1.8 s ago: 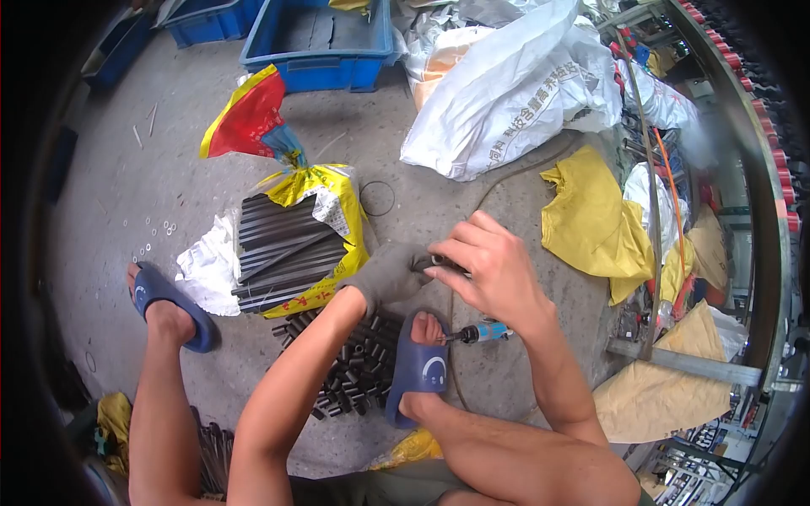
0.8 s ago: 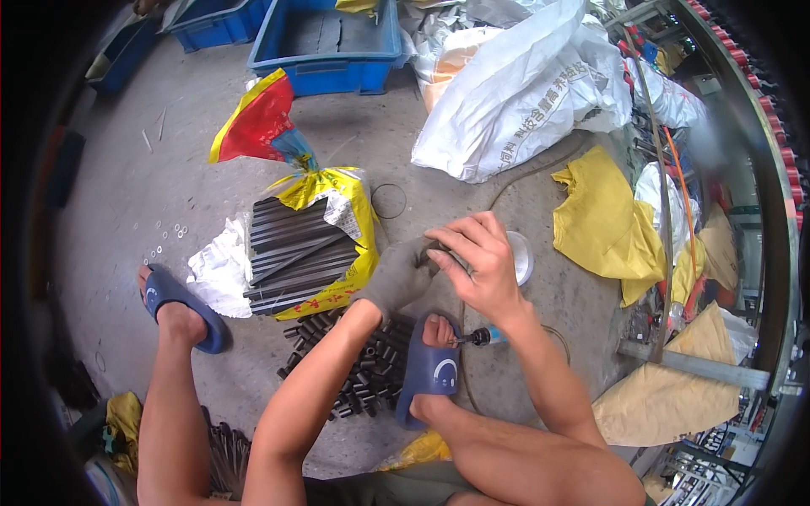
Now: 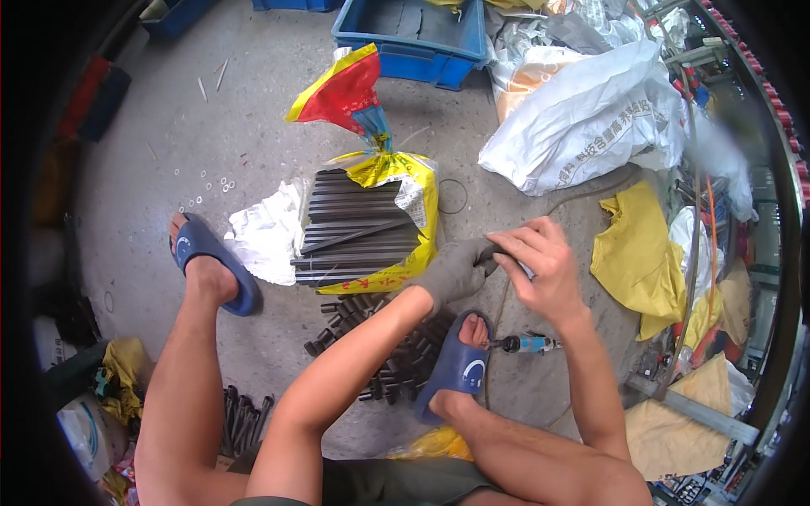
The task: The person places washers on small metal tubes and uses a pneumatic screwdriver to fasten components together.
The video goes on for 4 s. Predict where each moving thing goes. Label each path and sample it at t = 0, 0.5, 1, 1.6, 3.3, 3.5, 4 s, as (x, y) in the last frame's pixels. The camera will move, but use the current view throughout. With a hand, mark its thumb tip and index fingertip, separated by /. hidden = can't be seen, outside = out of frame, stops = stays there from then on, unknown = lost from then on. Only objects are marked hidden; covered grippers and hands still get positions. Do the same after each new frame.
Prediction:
bundle of black metal tubes: (487, 258) (481, 256) (486, 267) (494, 284) (477, 277) (475, 277) (481, 286)
left hand: (493, 266)/(492, 256) (498, 282)/(495, 214) (516, 272)/(505, 254) (520, 280)/(505, 277) (504, 276)/(493, 275) (501, 276)/(490, 275) (509, 284)/(497, 283)
right hand: (498, 260)/(492, 240) (484, 265)/(490, 253) (537, 275)/(540, 266) (544, 275)/(546, 268) (525, 273)/(529, 266) (521, 272)/(525, 263) (520, 268)/(523, 261)

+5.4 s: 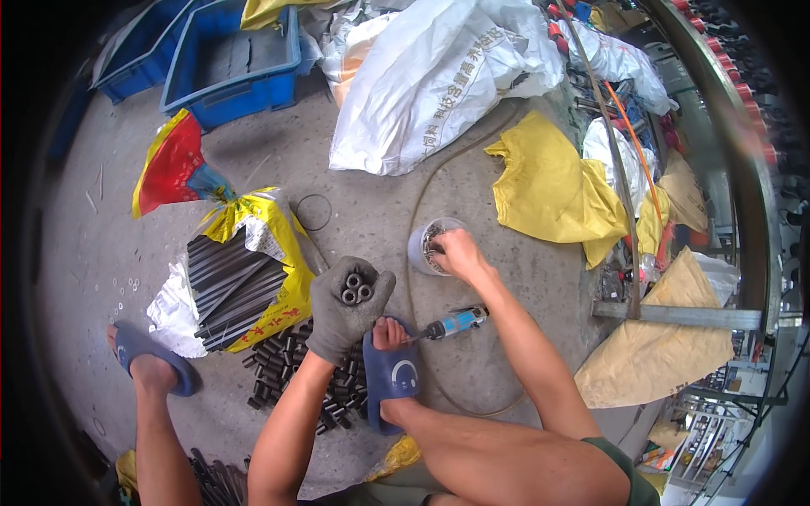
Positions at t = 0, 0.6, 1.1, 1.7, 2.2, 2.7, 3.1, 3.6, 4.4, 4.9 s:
bundle of black metal tubes: (356, 288) (366, 284) (381, 283) (371, 288) (375, 289) (376, 286) (377, 287) (382, 296) (380, 295) (351, 297)
few small silver screws: hidden (461, 240) (466, 231) (458, 233) (384, 288) (377, 276) hidden hidden hidden hidden
left hand: (386, 277)/(372, 279) (396, 277)/(379, 276) (409, 277)/(389, 278) (402, 282)/(384, 280) (398, 296)/(385, 278) (403, 288)/(385, 277) (406, 290)/(390, 279) (406, 292)/(390, 286) (405, 303)/(395, 289) (381, 290)/(367, 274)
right hand: (436, 257)/(433, 247) (459, 245)/(457, 240) (464, 234)/(465, 229) (457, 236)/(464, 232) (387, 299)/(389, 285) (386, 281)/(386, 271) (379, 282)/(393, 272) (383, 215)/(389, 208) (384, 311)/(377, 294) (452, 313)/(446, 328)

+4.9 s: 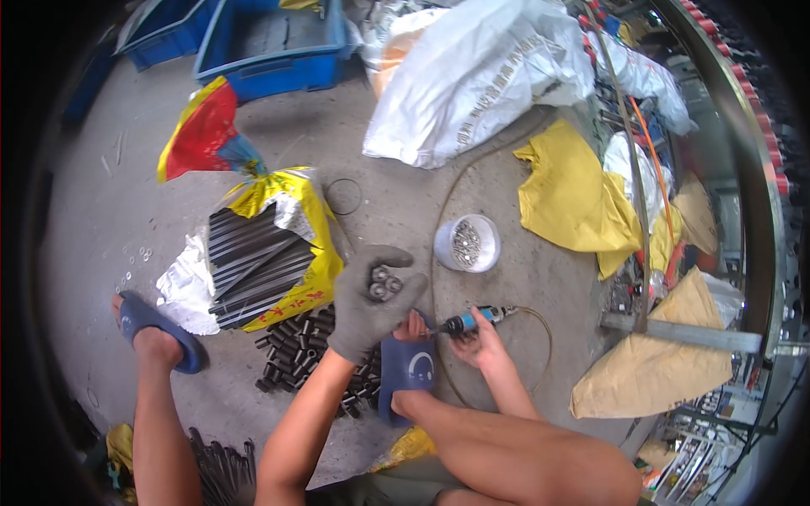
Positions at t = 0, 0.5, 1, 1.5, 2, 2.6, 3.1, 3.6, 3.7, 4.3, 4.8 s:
blue and silver pneumatic screwdriver: (476, 319) (523, 302) (533, 272) (515, 286) (499, 269) (583, 297) (583, 279) (611, 299) (611, 302) (601, 284) (503, 299)
bundle of black metal tubes: (383, 283) (385, 276) (406, 284) (417, 280) (425, 267) (420, 279) (413, 288) (427, 286) (432, 288) (419, 313) (247, 420)
left hand: (414, 279)/(402, 262) (411, 259)/(395, 268) (434, 284)/(418, 273) (441, 288)/(428, 271) (447, 271)/(437, 256) (448, 281)/(430, 271) (450, 294)/(427, 288) (457, 291)/(437, 280) (462, 295)/(446, 278) (444, 323)/(427, 300) (272, 421)/(264, 430)
right hand: (470, 310)/(461, 324) (528, 281)/(511, 270) (478, 262)/(488, 189) (448, 267)/(462, 228) (441, 245)/(460, 217) (502, 283)/(521, 230) (475, 274)/(488, 247) (493, 287)/(501, 254) (491, 291)/(510, 251) (484, 293)/(484, 239) (491, 292)/(480, 265)

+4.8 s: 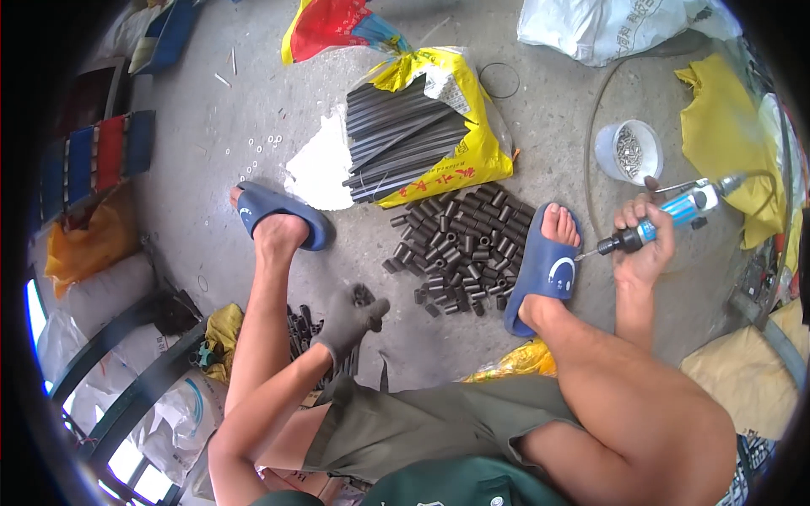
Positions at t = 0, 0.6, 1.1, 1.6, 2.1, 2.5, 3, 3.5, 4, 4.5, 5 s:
blue and silver pneumatic screwdriver: (667, 215) (655, 220) (655, 235) (644, 255) (665, 268) stops
bundle of black metal tubes: (362, 299) (352, 329) hidden hidden hidden hidden hidden hidden hidden hidden hidden
bundle of black metal tubes: hidden hidden hidden hidden hidden hidden hidden hidden hidden (451, 69) (543, 158)
left hand: (388, 302)/(378, 310) (375, 337)/(353, 334) (419, 156)/(406, 118) (419, 150)/(406, 137) (396, 132)/(391, 83) (397, 107)/(390, 95) (403, 128)/(400, 106) (368, 141)/(352, 133) (383, 153)/(376, 164) (491, 98)/(512, 88) (559, 174)/(572, 160)
right hand: (652, 207)/(644, 175) (645, 204)/(638, 175) (655, 215)/(648, 208) (654, 242)/(636, 238) (608, 224)/(599, 239) (526, 198)/(538, 186) (498, 218)/(511, 198) (490, 218)/(506, 195) (504, 202)/(513, 190) (519, 205)/(518, 204) (596, 194)/(602, 177)

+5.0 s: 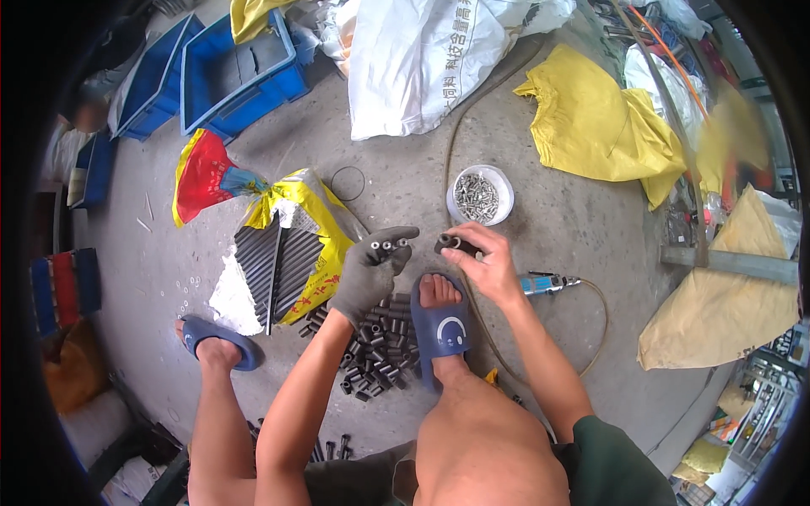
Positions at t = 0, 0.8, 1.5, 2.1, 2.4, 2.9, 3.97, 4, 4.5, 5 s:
bundle of black metal tubes: (387, 245) (413, 251) (421, 247) (431, 257) (421, 248) (412, 225) (397, 233) (393, 233) (371, 230) (368, 235)
pair of short black sleeves: (456, 244) (440, 242) (450, 242) (446, 257) (433, 245) (423, 221) hidden hidden hidden hidden
left hand: (406, 253)/(414, 236) (423, 257)/(424, 244) (425, 256)/(433, 240) (435, 263)/(445, 246) (435, 258)/(438, 247) (409, 240)/(413, 222) (405, 246)/(408, 234) (404, 245)/(407, 233) (398, 236)/(393, 199) (402, 227)/(387, 224)
right hand: (442, 256)/(443, 238) (432, 251)/(435, 229) (451, 249)/(450, 226) (447, 264)/(444, 248) (436, 262)/(436, 244) (410, 304)/(404, 294) (400, 245)/(405, 222) (399, 243)/(405, 220) (373, 251)/(368, 215) (479, 212)/(479, 201)

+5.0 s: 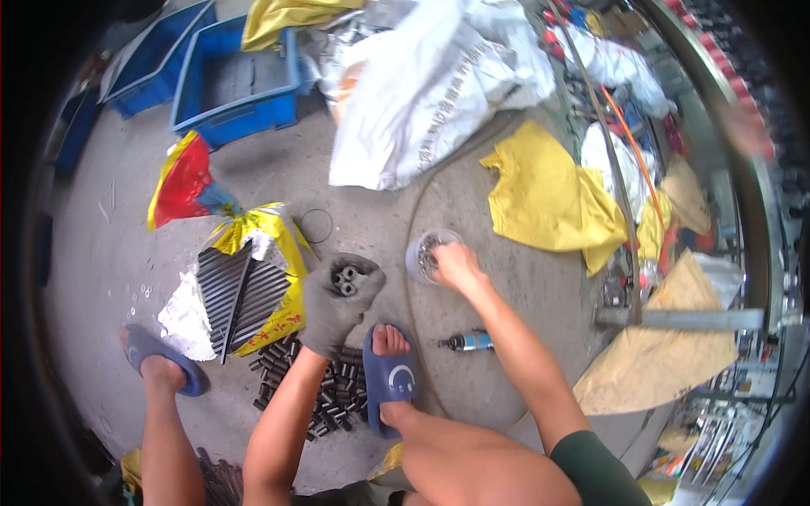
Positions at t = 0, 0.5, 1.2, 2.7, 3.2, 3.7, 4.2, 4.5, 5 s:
blue and silver pneumatic screwdriver: (473, 342) (473, 342) (473, 342) (473, 342) (473, 342) (487, 341) (520, 275) (474, 277) (459, 292)
bundle of black metal tubes: (346, 280) (371, 290) (386, 290) (383, 294) (378, 293) (354, 303) (371, 298) (380, 295) (391, 289)
few small silver screws: hidden hidden (465, 253) (371, 300) hidden hidden hidden hidden hidden
left hand: (379, 278)/(365, 272) (404, 294)/(378, 281) (412, 292)/(390, 278) (405, 305)/(395, 271) (402, 294)/(390, 268) (385, 293)/(369, 287) (397, 288)/(382, 287) (406, 296)/(391, 286) (411, 290)/(403, 273)
right hand: (437, 271)/(437, 261) (442, 259)/(444, 252) (469, 255)/(464, 252) (381, 308)/(378, 298) (447, 287)/(448, 283) (488, 326)/(482, 336) (517, 256)/(520, 227) (427, 267)/(440, 220) (406, 276)/(425, 230)

